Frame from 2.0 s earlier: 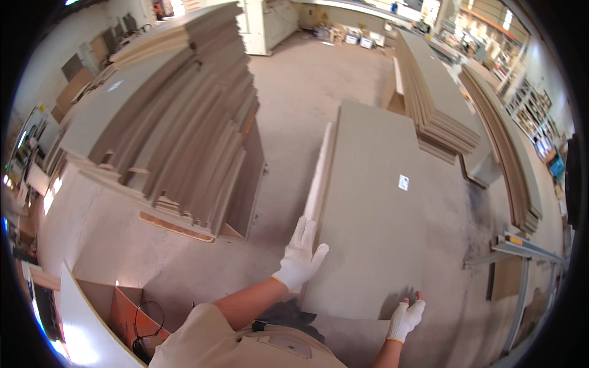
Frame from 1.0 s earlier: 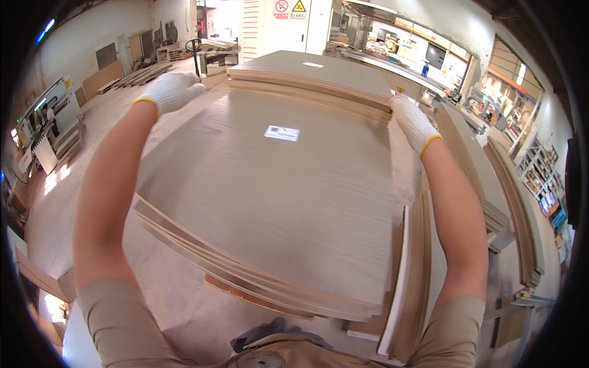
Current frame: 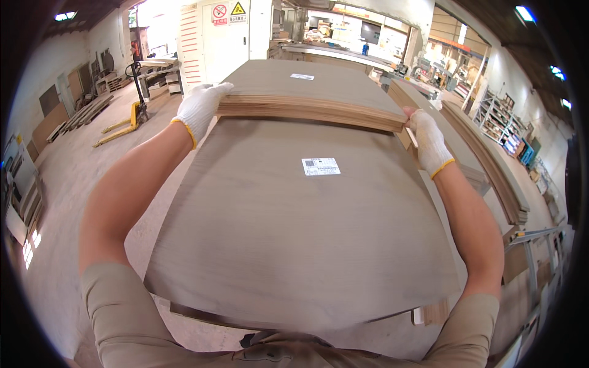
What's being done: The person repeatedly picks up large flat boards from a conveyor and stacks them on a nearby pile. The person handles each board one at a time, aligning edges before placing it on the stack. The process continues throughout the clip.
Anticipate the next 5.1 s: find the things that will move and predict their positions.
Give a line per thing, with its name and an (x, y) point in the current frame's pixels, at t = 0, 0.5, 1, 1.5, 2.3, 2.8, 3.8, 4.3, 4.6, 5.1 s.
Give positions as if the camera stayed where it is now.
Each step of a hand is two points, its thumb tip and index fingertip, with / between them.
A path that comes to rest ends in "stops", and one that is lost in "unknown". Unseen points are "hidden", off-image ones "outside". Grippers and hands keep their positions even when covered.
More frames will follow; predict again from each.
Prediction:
bundle of grey-brown boards: (306, 87) (305, 102) (314, 157) (324, 229) (308, 175) (340, 122) stops
left hand: (227, 84)/(222, 94) (198, 93)/(205, 104) (161, 185)/(165, 193) (150, 343)/(141, 296) (160, 254)/(162, 231) (305, 350)/(301, 334) (480, 352)/(478, 353) (516, 338)/(512, 344) (516, 336)/(521, 331) (526, 326)/(523, 329)
right hand: (406, 108)/(402, 113) (431, 116)/(422, 118) (464, 187)/(457, 191) (487, 258)/(474, 258) (451, 244)/(448, 233) (418, 285)/(434, 258) unknown

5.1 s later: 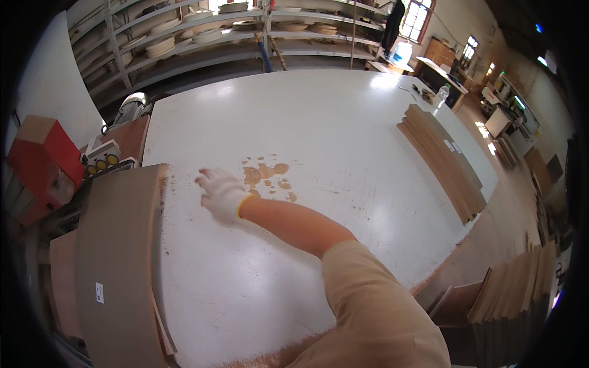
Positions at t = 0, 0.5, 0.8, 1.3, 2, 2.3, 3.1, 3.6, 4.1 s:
large grey-brown labelled board: (115, 267) (168, 304) outside outside outside hidden outside outside outside
left hand: outside/(147, 367) outside outside outside outside outside outside outside outside
right hand: (206, 194)/(201, 180) (164, 173)/(166, 167) (177, 149)/(178, 152) (61, 261)/(73, 253) outside outside outside outside outside

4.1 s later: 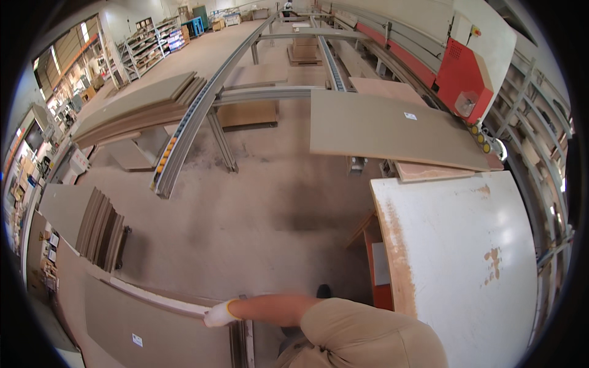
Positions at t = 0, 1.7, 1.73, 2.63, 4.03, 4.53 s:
large grey-brown labelled board: (152, 336) (203, 301) (203, 301) (203, 301) hidden hidden
large grey-brown labelled board: (391, 129) (392, 183) (390, 183) (220, 322) (150, 355) (148, 351)
left hand: outside (326, 228)/(331, 230) (321, 232)/(328, 234) outside/(190, 358) outside outside
right hand: (207, 318)/(209, 316) (490, 203)/(486, 213) (490, 208)/(488, 216) (383, 176)/(380, 178) (239, 289)/(238, 281) (229, 303)/(228, 294)

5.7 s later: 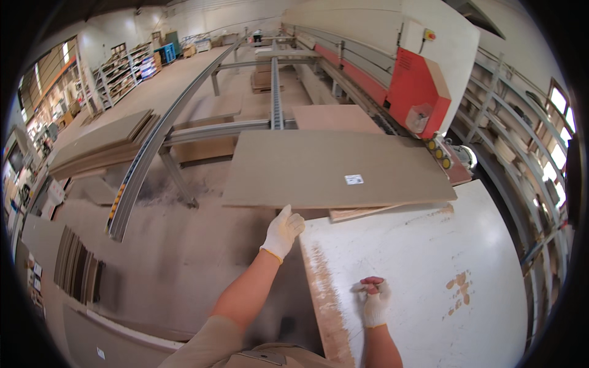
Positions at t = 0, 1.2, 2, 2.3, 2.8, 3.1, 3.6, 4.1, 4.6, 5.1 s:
large grey-brown labelled board: (336, 170) (281, 235) (157, 354) (149, 363) outside outside outside outside outside outside
left hand: (286, 206)/(294, 210) (238, 286)/(248, 280) outside outside outside outside outside outside outside outside
right hand: (368, 285)/(367, 280) (451, 230)/(451, 237) (335, 213)/(338, 211) (299, 258)/(304, 248) (193, 350)/(199, 352) outside (175, 319)/(178, 316) (173, 314)/(178, 313) (178, 330)/(178, 322) (246, 311)/(242, 306)

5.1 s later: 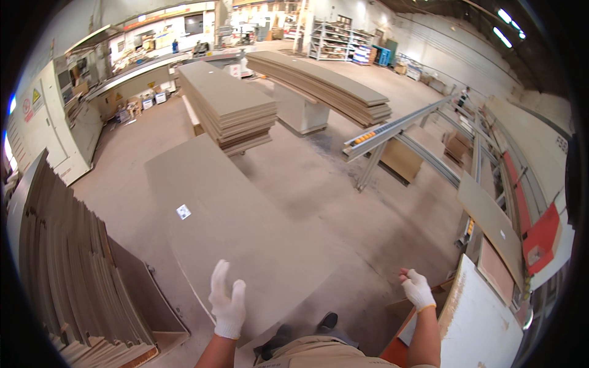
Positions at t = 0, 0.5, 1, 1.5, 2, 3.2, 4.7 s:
large grey-brown labelled board: (492, 225) (492, 225) (501, 249) (504, 248) (466, 246) (295, 241) (233, 226)
left hand: (238, 284)/(225, 265) (399, 279)/(398, 278) (468, 248)/(466, 255) (458, 251)/(458, 255) (432, 250)/(433, 249) (248, 257)/(242, 249) (201, 301)/(197, 293)
right hand: (405, 278)/(402, 274) (464, 305)/(460, 309) (451, 311)/(453, 305) (493, 333)/(499, 329) (494, 340)/(486, 347) (434, 245)/(431, 251) (315, 256)/(311, 248)

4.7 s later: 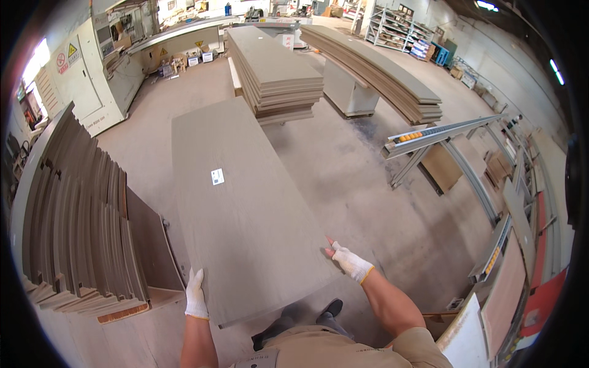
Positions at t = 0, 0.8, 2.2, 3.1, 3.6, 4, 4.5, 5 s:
large grey-brown labelled board: (244, 207) (257, 208) (442, 238) stops
large grey-brown labelled board: (518, 221) (518, 221) (518, 221) (535, 298) (514, 291) (501, 241) (303, 263) (279, 229)
left hand: (200, 270)/(200, 261) (190, 276)/(208, 267) (459, 301)/(456, 302) (466, 297)/(463, 294) (438, 285)/(438, 287) (397, 275)/(395, 254) (252, 268)/(256, 257) (236, 225)/(234, 217)
right hand: (327, 251)/(326, 240) (330, 242)/(325, 243) (440, 367)/(447, 366) unknown

